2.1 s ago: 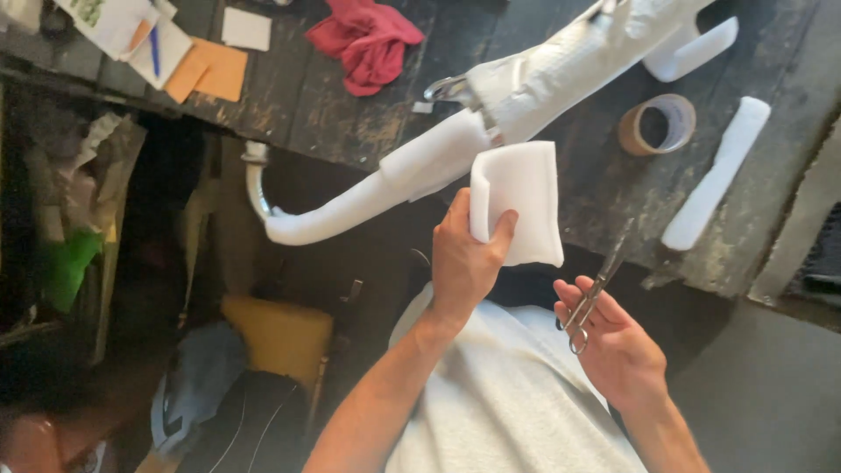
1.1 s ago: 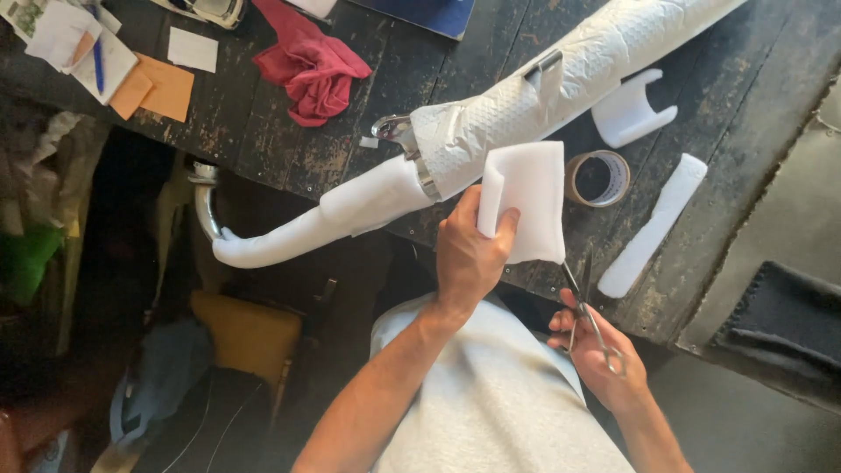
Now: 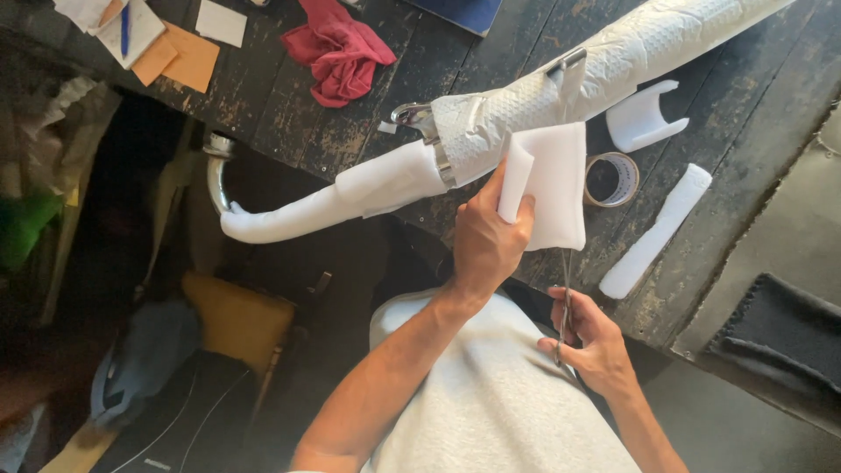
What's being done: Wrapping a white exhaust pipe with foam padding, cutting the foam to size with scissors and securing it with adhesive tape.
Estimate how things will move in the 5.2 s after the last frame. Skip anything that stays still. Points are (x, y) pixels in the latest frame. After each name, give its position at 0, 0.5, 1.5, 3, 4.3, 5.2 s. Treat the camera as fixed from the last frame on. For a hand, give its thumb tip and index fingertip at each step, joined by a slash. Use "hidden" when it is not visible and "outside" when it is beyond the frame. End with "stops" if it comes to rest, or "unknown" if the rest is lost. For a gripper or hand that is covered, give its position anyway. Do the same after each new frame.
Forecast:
notched white foam sheet: (547, 184) (557, 205) (552, 213) (572, 211) (578, 235) (435, 228)
metal scissors: (565, 309) (565, 290) (569, 298) (617, 307) (602, 308) (654, 249)
left hand: (524, 199)/(519, 155) (542, 219)/(527, 185) (537, 226)/(533, 217) (525, 231)/(544, 175) (556, 236)/(553, 238) (424, 242)/(425, 242)
right hand: (541, 340)/(553, 292) (541, 320)/(551, 270) (537, 318)/(551, 288) (605, 351)/(621, 334) (601, 355)/(608, 336) (649, 259)/(658, 226)

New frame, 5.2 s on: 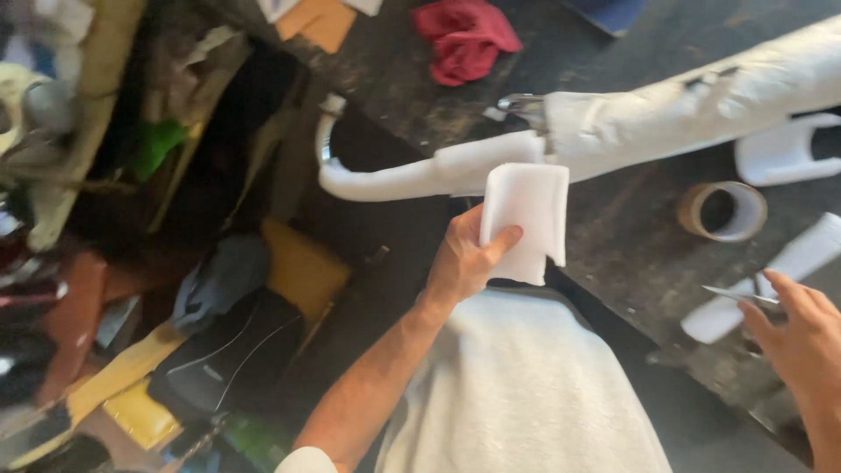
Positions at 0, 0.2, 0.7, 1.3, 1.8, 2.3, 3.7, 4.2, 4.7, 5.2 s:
notched white foam sheet: (527, 218) (370, 198) (314, 156) (331, 145) (322, 134) (317, 124) (338, 126) (315, 130) (322, 136) (326, 134)
metal scissors: (752, 297) (669, 360) hidden hidden hidden hidden hidden hidden hidden hidden
left hand: (514, 229)/(512, 231) (368, 212)/(361, 201) (303, 159)/(300, 149) (342, 146)/(354, 149) (309, 123)/(326, 127) (301, 110)/(312, 99) (341, 140)/(343, 121) (297, 142)/(319, 122) (322, 150)/(338, 140) (325, 145)/(345, 151)
right hand: (743, 305)/(763, 273) (645, 284)/(658, 241) (342, 180)/(328, 158) (311, 119)/(343, 128) (318, 136)/(344, 139) (327, 145)/(341, 149) (322, 139)/(336, 158) (320, 134)/(332, 154) (308, 132)/(333, 157) (300, 163)/(332, 162)

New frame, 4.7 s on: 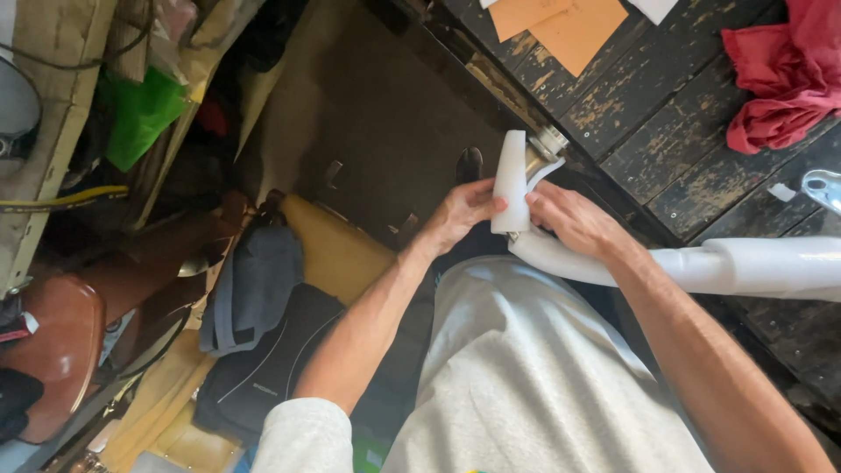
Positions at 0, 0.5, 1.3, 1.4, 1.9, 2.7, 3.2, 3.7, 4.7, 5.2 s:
notched white foam sheet: (514, 184) (518, 180) (515, 180) (515, 179) (514, 181) (502, 187) (497, 194) (496, 197) (502, 211) (715, 331)
left hand: (512, 204)/(512, 176) (509, 192)/(526, 195) (534, 196)/(528, 196) (537, 197)/(530, 195) (525, 200)/(524, 194) (509, 207)/(506, 182) (508, 210)/(506, 197) (506, 209)/(503, 198) (519, 246)/(495, 232) (729, 372)/(699, 343)
right hand: (526, 196)/(537, 219) (499, 231)/(538, 227) (526, 212)/(534, 220) (527, 212)/(534, 218) (534, 199)/(537, 182) (540, 173)/(535, 187) (534, 176)/(528, 184) (536, 182)/(530, 196) (752, 309)/(748, 289) outside

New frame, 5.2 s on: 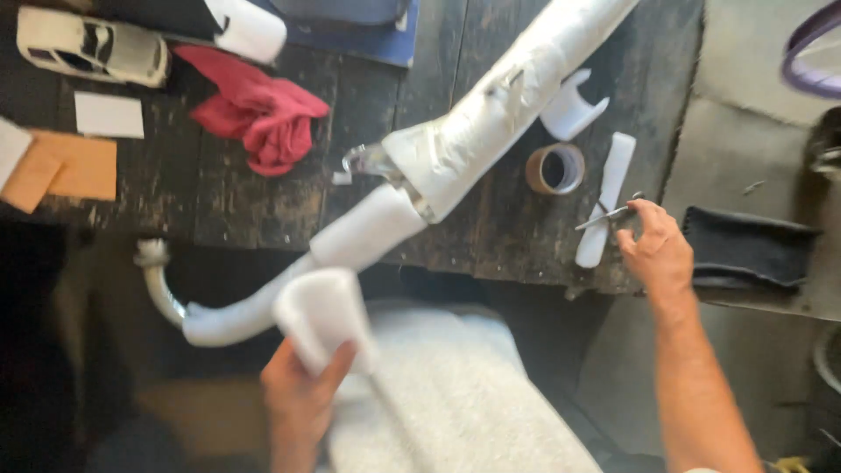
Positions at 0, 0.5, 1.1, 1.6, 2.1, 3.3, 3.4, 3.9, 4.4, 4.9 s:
notched white foam sheet: (325, 317) (488, 289) (543, 260) (553, 215) (570, 205) (586, 211) (587, 211) (564, 197) (568, 219) (567, 235)
metal scissors: (610, 214) (618, 211) (578, 291) (561, 302) (560, 298) (555, 265) (554, 265) (555, 277) (588, 279) (585, 278)
left hand: (350, 344)/(331, 332) (485, 314)/(461, 301) (514, 297)/(504, 268) (545, 248)/(513, 255) (551, 259)/(516, 250) (573, 248)/(533, 256) (571, 248)/(534, 254) (555, 234)/(521, 225) (522, 250)/(515, 239) (544, 250)/(521, 254)
right hand: (626, 236)/(630, 205) (644, 230)/(641, 217) (606, 310)/(563, 298) (572, 360)/(557, 319) (563, 360)/(541, 312) (544, 325)/(574, 307) (539, 319)/(568, 305) (553, 337)/(545, 293) (600, 338)/(592, 307) (598, 335)/(603, 311)

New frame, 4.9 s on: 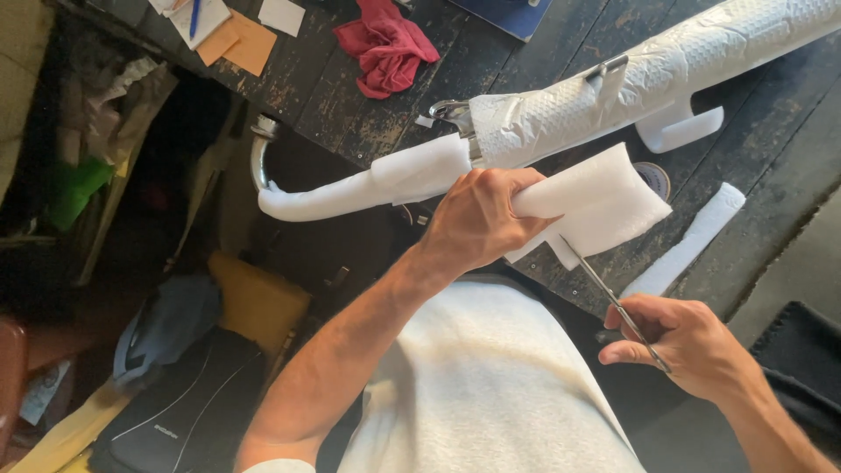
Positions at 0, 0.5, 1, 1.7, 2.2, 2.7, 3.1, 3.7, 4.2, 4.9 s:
notched white foam sheet: (589, 206) (586, 211) (586, 212) (537, 171) (488, 195) (408, 199) (386, 214) (198, 205) (275, 173) (253, 165)
metal scissors: (615, 302) (609, 308) (604, 308) (619, 269) (611, 258) (611, 258) (611, 258) (611, 258) hidden hidden
left hand: (558, 211)/(537, 213) (564, 216)/(540, 221) (566, 220)/(538, 227) (533, 186)/(532, 189) (500, 212)/(487, 207) (438, 201)/(423, 199) (405, 220)/(399, 216) (201, 216)/(196, 218) (273, 177)/(275, 174) (241, 163)/(252, 174)
right hand: (599, 355)/(617, 339) (597, 357)/(599, 334) (590, 360)/(600, 341) (625, 309)/(648, 291) (542, 259)/(548, 222) (495, 245)/(490, 241) (536, 190)/(537, 174) (411, 192)/(390, 181) (272, 164)/(287, 160) (258, 162)/(278, 163)

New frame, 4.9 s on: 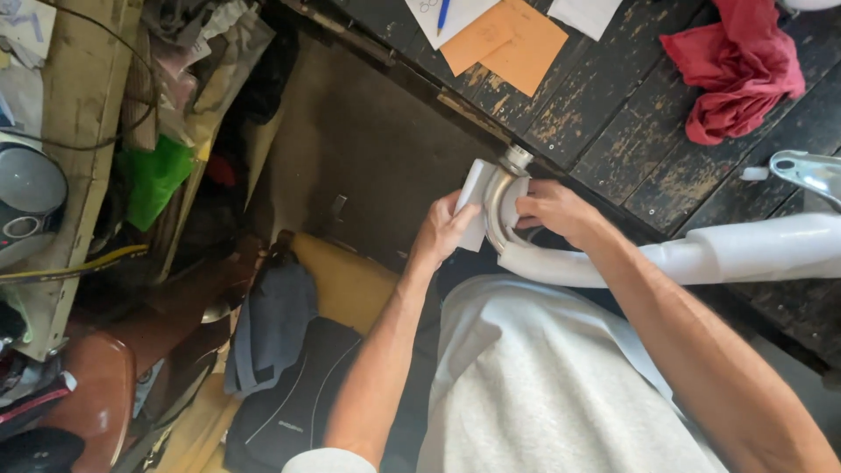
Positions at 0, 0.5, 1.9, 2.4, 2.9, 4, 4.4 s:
notched white foam sheet: (484, 205) (486, 199) (490, 194) (494, 191) (494, 205) (492, 210) (491, 212)
left hand: (479, 207)/(476, 214) (497, 200)/(482, 198) (495, 201)/(483, 170) (493, 203)/(478, 170) (487, 191)/(473, 176) (504, 220)/(505, 190) (504, 227)/(505, 198)
right hand: (504, 207)/(503, 197) (506, 215)/(507, 206) (510, 201)/(515, 204) (497, 187)/(504, 191) (500, 189)/(505, 199) (488, 197)/(521, 212) (484, 206)/(514, 213)

